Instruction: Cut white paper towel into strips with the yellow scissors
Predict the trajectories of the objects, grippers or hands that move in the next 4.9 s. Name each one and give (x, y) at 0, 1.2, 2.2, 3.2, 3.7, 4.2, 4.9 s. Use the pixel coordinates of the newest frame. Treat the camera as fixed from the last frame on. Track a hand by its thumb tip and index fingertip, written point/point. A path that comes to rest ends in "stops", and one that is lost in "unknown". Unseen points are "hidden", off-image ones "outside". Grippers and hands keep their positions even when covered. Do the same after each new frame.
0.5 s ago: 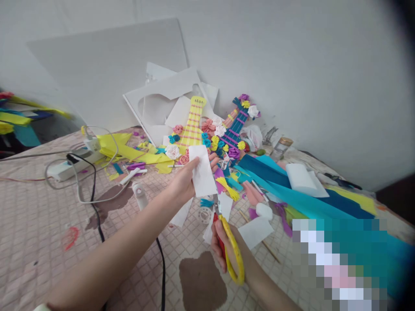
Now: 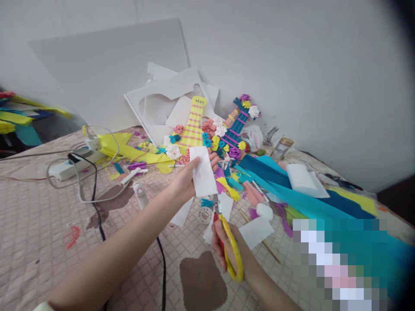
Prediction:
yellow and red scissors: (224, 232) (237, 217) (237, 222) stops
long white paper towel strip: (203, 172) (213, 180) (221, 189) stops
left hand: (203, 159)/(211, 153) (217, 168)/(225, 160) (218, 177)/(234, 175) (221, 180)/(233, 177) stops
right hand: (213, 219)/(215, 240) (233, 208)/(222, 216) (228, 213)/(226, 228) (226, 212)/(225, 231) stops

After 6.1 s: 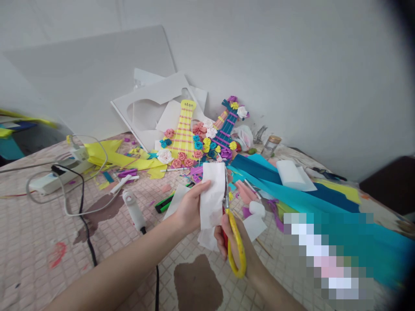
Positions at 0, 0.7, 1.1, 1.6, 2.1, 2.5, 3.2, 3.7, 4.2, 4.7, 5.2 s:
yellow and red scissors: (230, 223) (228, 222) (229, 221) (229, 222) (230, 222) (230, 221) (230, 213) (251, 202) (257, 203) (262, 200) (264, 201)
long white paper towel strip: (213, 195) (210, 196) (211, 198) (211, 199) (211, 199) (211, 199) (203, 193) (182, 204) (180, 207) (176, 211) (176, 211)
folded white paper towel piece: (207, 238) (207, 238) (207, 238) (207, 238) (207, 238) (207, 238) (207, 238) (207, 238) (207, 238) (207, 238) (224, 229)
left hand: (212, 184)/(224, 179) (208, 180)/(221, 177) (209, 181)/(221, 180) (209, 182)/(223, 183) (209, 182)/(224, 182) (210, 183)/(223, 185) (203, 177)/(213, 175) (190, 183)/(189, 184) (181, 191)/(182, 180) (210, 202)/(210, 203) (218, 200)/(215, 202)
right hand: (219, 213)/(220, 233) (217, 215)/(220, 231) (219, 214)/(220, 230) (219, 213)/(219, 230) (220, 214)/(220, 230) (219, 213)/(219, 230) (233, 198)/(219, 222) (259, 186)/(241, 204) (262, 185)/(249, 201) (266, 185)/(254, 200) (269, 184)/(255, 199)

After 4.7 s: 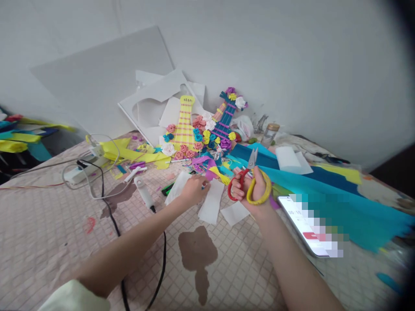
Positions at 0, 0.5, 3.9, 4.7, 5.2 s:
folded white paper towel piece: (211, 202) (212, 199) (175, 152) stops
left hand: (208, 185)/(208, 186) (214, 182)/(211, 184) (177, 142)/(186, 136) stops

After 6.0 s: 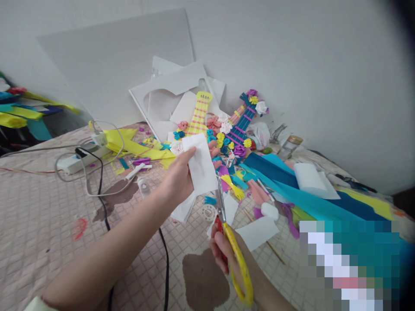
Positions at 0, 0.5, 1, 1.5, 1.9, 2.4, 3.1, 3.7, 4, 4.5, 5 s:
folded white paper towel piece: (200, 164) (199, 164) (199, 164) (199, 164) (199, 164) (201, 168) (205, 174) stops
left hand: (200, 149)/(209, 141) (200, 149)/(210, 142) (199, 148)/(209, 142) (199, 149)/(209, 141) (199, 149)/(208, 140) (206, 153)/(212, 143) (214, 160)/(222, 150) (215, 161)/(225, 152) (216, 163)/(229, 156) (215, 160)/(227, 153) (213, 159)/(223, 151)
right hand: (213, 229)/(212, 240) (213, 228)/(213, 246) (213, 229)/(213, 247) (213, 230)/(212, 247) (212, 231)/(212, 248) (213, 232)/(217, 247) (217, 226)/(215, 245) (219, 227)/(215, 241) (220, 229)/(214, 241) (218, 227)/(216, 244) (217, 228)/(216, 245)

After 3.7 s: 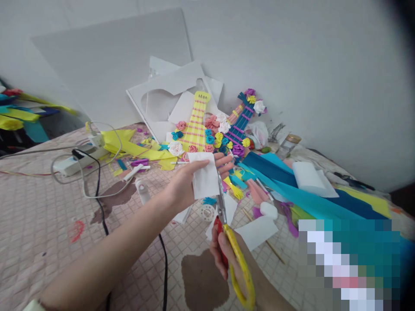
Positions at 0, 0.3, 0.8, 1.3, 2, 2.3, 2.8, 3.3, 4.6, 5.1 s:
folded white paper towel piece: (204, 175) (205, 177) (205, 176) (205, 175) (204, 175) (204, 174) (207, 178) (207, 178) (208, 179) (211, 183)
left hand: (212, 162)/(223, 152) (214, 163)/(226, 156) (212, 160)/(224, 153) (210, 159)/(221, 150) (210, 157)/(221, 149) (210, 158)/(221, 150) (212, 161)/(226, 153) (212, 159)/(227, 154) (214, 162)/(226, 154) (218, 165)/(231, 156)
right hand: (217, 228)/(214, 242) (218, 229)/(213, 242) (216, 227)/(215, 245) (215, 229)/(214, 245) (215, 230)/(218, 250) (215, 230)/(219, 247) (218, 231)/(217, 247) (215, 231)/(217, 249) (217, 231)/(220, 248) (221, 227)/(217, 247)

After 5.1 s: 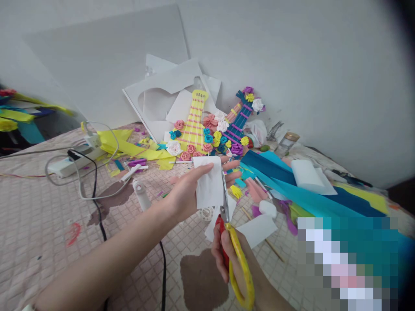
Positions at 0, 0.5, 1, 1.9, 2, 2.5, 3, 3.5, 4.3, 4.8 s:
folded white paper towel piece: (209, 182) (210, 182) (210, 182) (209, 182) (209, 182) (211, 183) (216, 190) (216, 190) (215, 186) (215, 185)
left hand: (216, 165)/(229, 155) (216, 165)/(228, 155) (216, 166)/(225, 154) (212, 160)/(229, 156) (213, 161)/(227, 156) (216, 165)/(229, 156) (223, 171)/(234, 160) (222, 171)/(234, 160) stops

